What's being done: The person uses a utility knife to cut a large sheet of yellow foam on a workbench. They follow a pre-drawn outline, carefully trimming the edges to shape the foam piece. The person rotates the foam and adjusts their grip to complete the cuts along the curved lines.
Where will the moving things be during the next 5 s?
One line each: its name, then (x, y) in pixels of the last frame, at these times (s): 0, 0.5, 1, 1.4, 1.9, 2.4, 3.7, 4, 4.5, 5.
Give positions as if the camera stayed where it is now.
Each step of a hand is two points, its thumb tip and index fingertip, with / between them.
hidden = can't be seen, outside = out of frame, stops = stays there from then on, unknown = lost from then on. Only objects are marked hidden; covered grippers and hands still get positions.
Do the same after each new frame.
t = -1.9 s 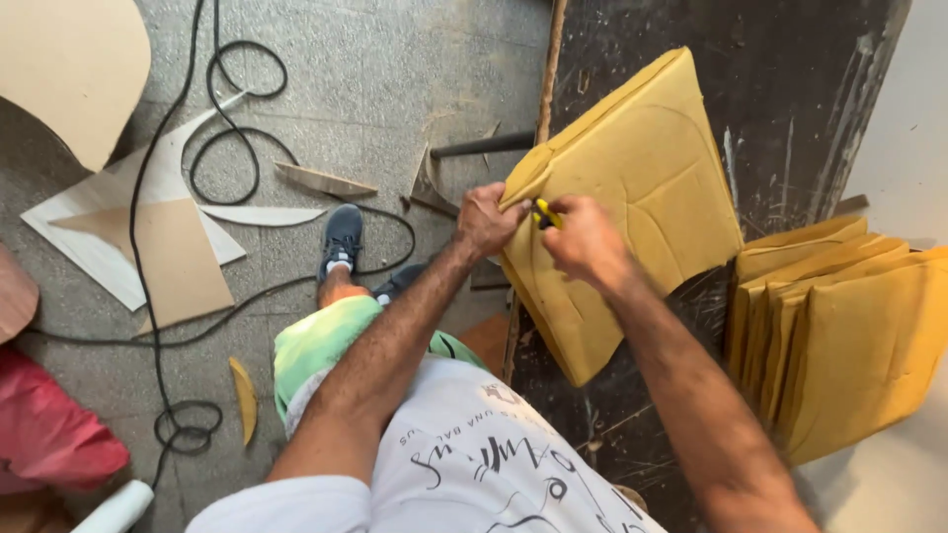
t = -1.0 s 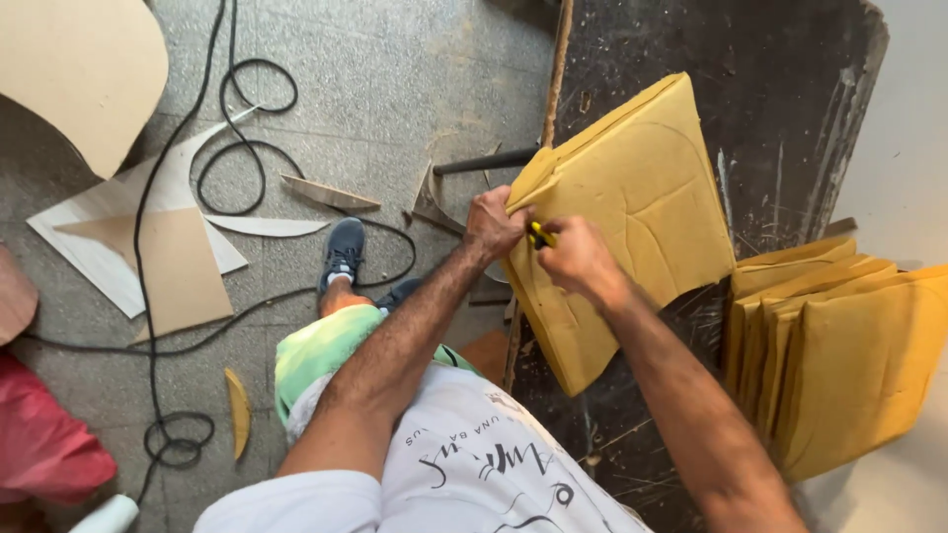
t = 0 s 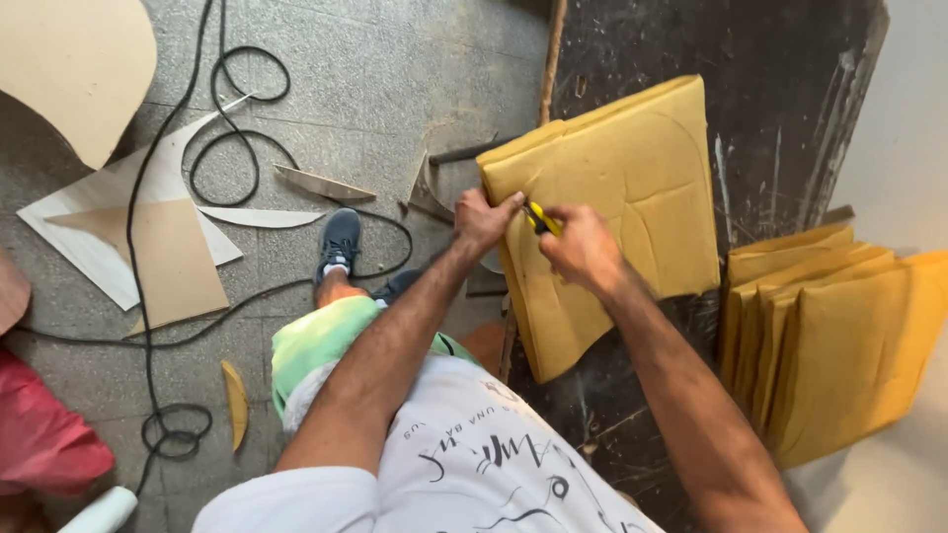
yellow utility knife: (539, 219) (529, 223) (530, 235) (557, 203) (555, 203) (544, 205) (523, 260) (526, 266) (524, 252) (514, 255)
triangular yellow foam offcut: hidden hidden hidden (549, 125) (555, 122) (560, 118) (551, 125) (512, 117) (557, 170) (562, 170)
left hand: (521, 198)/(504, 203) (518, 192)/(505, 199) (514, 187)/(499, 197) (558, 156)/(528, 146) (561, 165)/(533, 119) (552, 159)/(533, 131) (554, 167)/(518, 125) (536, 155)/(472, 95) (541, 189)/(540, 149) (542, 181)/(534, 153)
right hand: (545, 245)/(542, 220) (531, 247)/(529, 224) (528, 259)/(525, 234) (560, 219)/(558, 196) (554, 223)/(557, 195) (544, 226)/(545, 199) (520, 294)/(526, 259) (519, 293)/(529, 257) (519, 284)/(531, 243) (513, 272)/(523, 234)

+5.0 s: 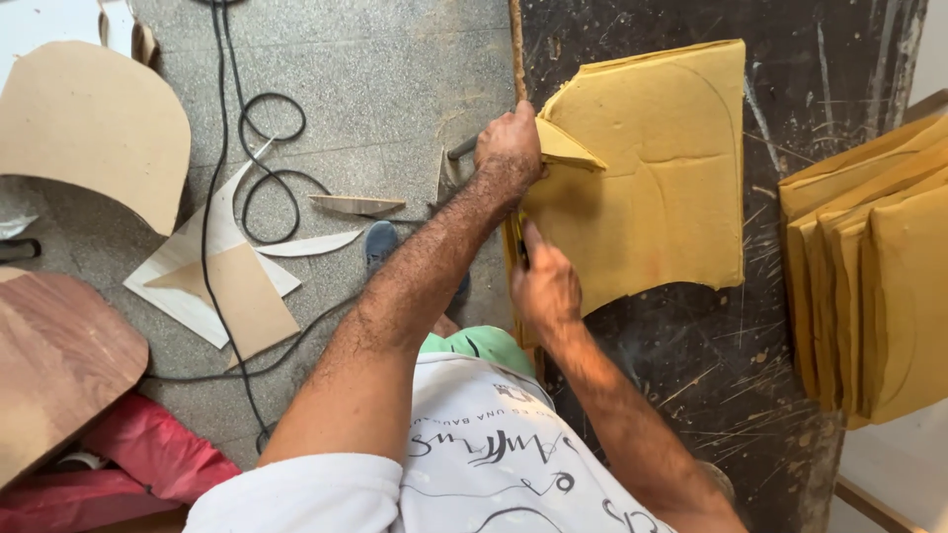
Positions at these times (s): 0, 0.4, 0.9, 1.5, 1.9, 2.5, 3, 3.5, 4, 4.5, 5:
yellow utility knife: (521, 244) (522, 243) (510, 243) (555, 316) (539, 297) (525, 272) (517, 259) (527, 291) (530, 310) (531, 311) (525, 303)
triangular yellow foam offcut: (557, 145) (550, 145) (545, 137) (470, 109) (492, 186) (407, 206) (399, 200) (393, 184) (391, 178) (393, 176) (394, 166)
left hand: (539, 161)/(524, 134) (514, 126)/(516, 132) (497, 118)/(506, 133) (484, 166)/(475, 118) (511, 227)/(513, 197) (500, 227)/(545, 187) (506, 229)/(542, 190) (497, 236)/(541, 189) (493, 241)/(535, 187) (496, 245)/(540, 187) (490, 240)/(538, 188)
right hand: (523, 261)/(527, 221) (526, 271)/(525, 227) (517, 268)/(516, 224) (544, 340)/(567, 303) (536, 325)/(551, 285) (530, 305)/(530, 268) (523, 293)/(519, 258) (531, 326)/(531, 290) (537, 345)/(534, 311) (535, 345)/(534, 311) (528, 346)/(529, 312)

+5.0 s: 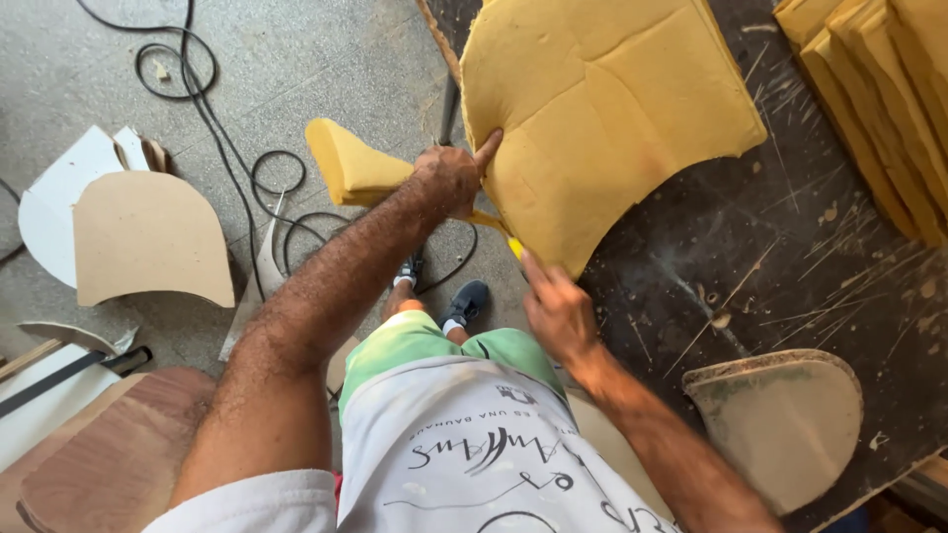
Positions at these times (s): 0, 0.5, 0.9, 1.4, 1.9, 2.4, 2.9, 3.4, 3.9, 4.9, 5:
folded yellow foam sheet: (597, 92) (597, 92) (597, 92) (597, 92) (597, 92) (597, 92) (597, 92) (597, 92) (597, 92) (511, 41) (508, 37)
yellow utility knife: (517, 249) (564, 304) (544, 276) (535, 272) (543, 281) (546, 289) (558, 316) (536, 286) (589, 370) (643, 306) (654, 302)
triangular yellow foam offcut: (353, 167) (353, 163) (377, 174) (408, 189) (483, 251) (387, 204) hidden hidden hidden (362, 247) (362, 247)
left hand: (471, 202)/(498, 133) (477, 233)/(498, 147) (495, 239)/(517, 171) (490, 241)/(520, 172) (490, 236)/(517, 173) (494, 236)/(519, 171) (494, 232)/(520, 169) (482, 226)/(516, 168) (478, 212)/(522, 177) (559, 264)/(561, 262) (539, 224)/(537, 220)
right hand: (536, 289)/(523, 255) (579, 334)/(570, 307) (559, 311)/(550, 279) (552, 304)/(539, 272) (557, 315)/(546, 285) (563, 322)/(552, 295) (573, 358)/(564, 332) (545, 316)/(535, 283) (593, 392)/(586, 361) (625, 317)/(624, 322) (633, 316)/(632, 320)

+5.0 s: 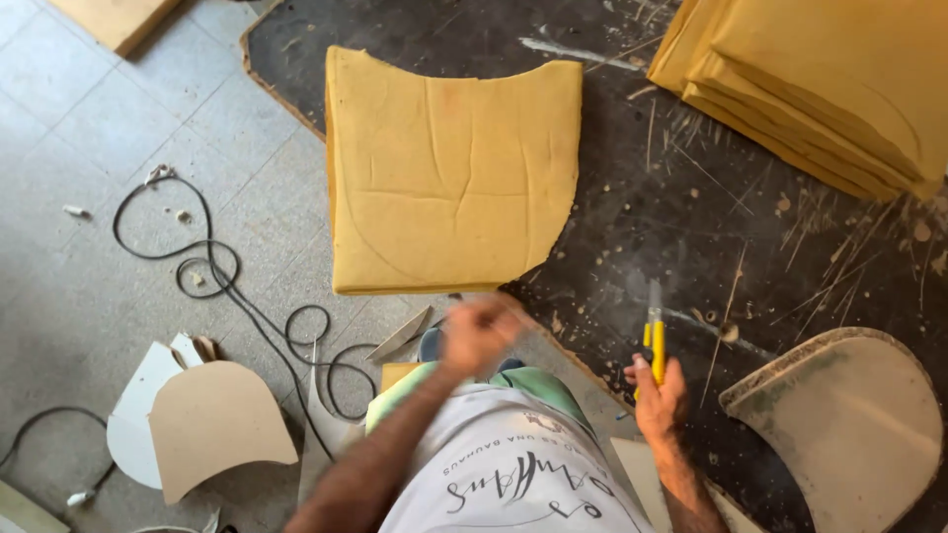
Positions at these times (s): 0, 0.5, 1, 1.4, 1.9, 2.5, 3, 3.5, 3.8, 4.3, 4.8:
folded yellow foam sheet: (447, 178) (498, 164) (580, 145) (560, 137) (561, 126) (569, 127) (566, 132) (557, 126) stops
yellow utility knife: (653, 343) (617, 337) (538, 231) (515, 217) (429, 176) (434, 180) (446, 187) (512, 231) (449, 192) (430, 179) (467, 206)
left hand: (515, 320)/(514, 316) (447, 244)/(445, 263) (443, 231)/(439, 232) (408, 159)/(406, 145) (410, 169)/(421, 169) (416, 169)/(415, 170) (432, 153)/(423, 165) (429, 155)/(416, 168) (431, 154)/(416, 162) (428, 155)/(411, 164) (425, 148)/(407, 167)
right hand: (640, 362)/(642, 366) (618, 347)/(611, 333) (537, 245)/(540, 243) (513, 226)/(514, 221) (441, 192)/(434, 176) (459, 180)/(457, 187) (469, 206)/(453, 178) (531, 251)/(512, 220) (465, 208)/(447, 171) (446, 192)/(440, 177) (482, 219)/(468, 190)

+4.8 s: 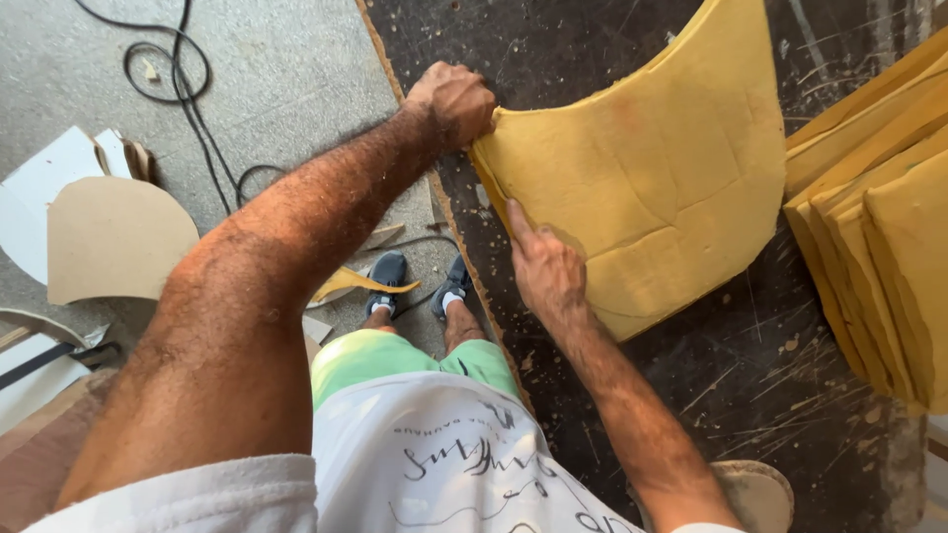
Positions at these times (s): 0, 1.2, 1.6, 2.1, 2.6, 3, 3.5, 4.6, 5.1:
folded yellow foam sheet: (646, 172) (650, 167) (654, 177) (642, 190) (585, 157) (575, 160) (560, 165) (554, 173) (554, 176)
yellow utility knife: (505, 216) (480, 168) (518, 232) (622, 268) (499, 236) (433, 113) (409, 155) (400, 168) (414, 190)
left hand: (491, 114)/(459, 124) (496, 128)/(467, 126) (486, 114)/(466, 124) (479, 155)/(487, 134) (408, 120)/(412, 128) (403, 133)/(406, 136) (395, 123)/(402, 128) (389, 127)/(400, 130) (375, 130)/(382, 133)
right hand: (515, 238)/(516, 200) (492, 198)/(485, 144) (527, 264)/(526, 223) (607, 287)/(628, 247) (487, 248)/(518, 202) (413, 117)/(427, 115) (430, 182)/(415, 130) (421, 191)/(400, 158) (433, 216)/(419, 183)

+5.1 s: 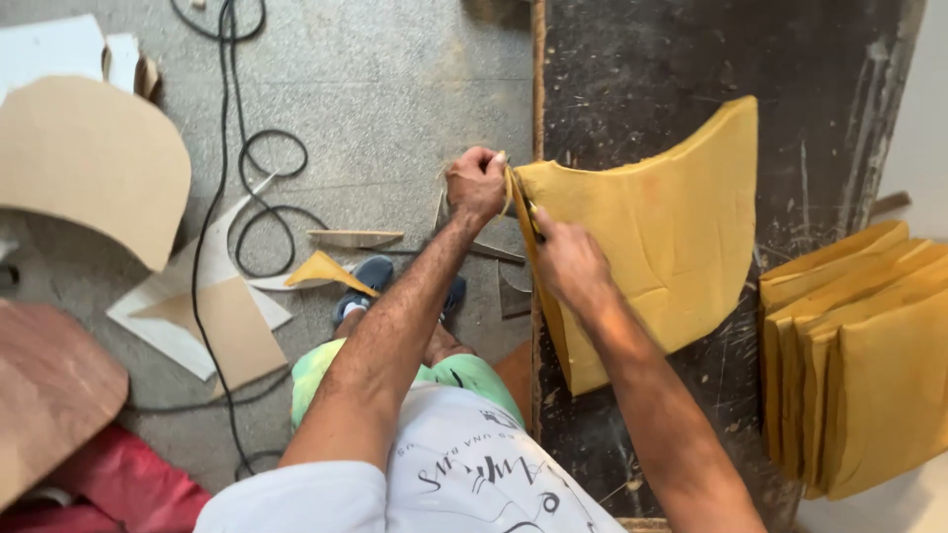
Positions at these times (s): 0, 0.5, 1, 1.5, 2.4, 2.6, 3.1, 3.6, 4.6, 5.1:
folded yellow foam sheet: (644, 244) (631, 226) (634, 219) (631, 221) (626, 216) stops
yellow utility knife: (533, 219) (578, 272) (576, 247) (552, 223) (544, 221) (539, 220) (534, 218) (535, 225) (532, 245) (537, 243)
left hand: (497, 155)/(499, 159) (477, 76)/(477, 91) (549, 168)/(527, 171) (531, 200)/(527, 206) (525, 200)/(524, 208) (526, 200)/(525, 210) (526, 202)/(524, 212) (523, 206)/(519, 211) (519, 208)/(517, 217) (526, 230)/(517, 232)
right hand: (547, 247)/(536, 214) (577, 299)/(591, 249) (576, 272)/(598, 228) (561, 258)/(557, 215) (545, 242)/(535, 208) (545, 239)/(533, 210) (540, 234)/(529, 210) (538, 234)/(530, 205) (539, 266)/(529, 234) (535, 254)/(532, 226)

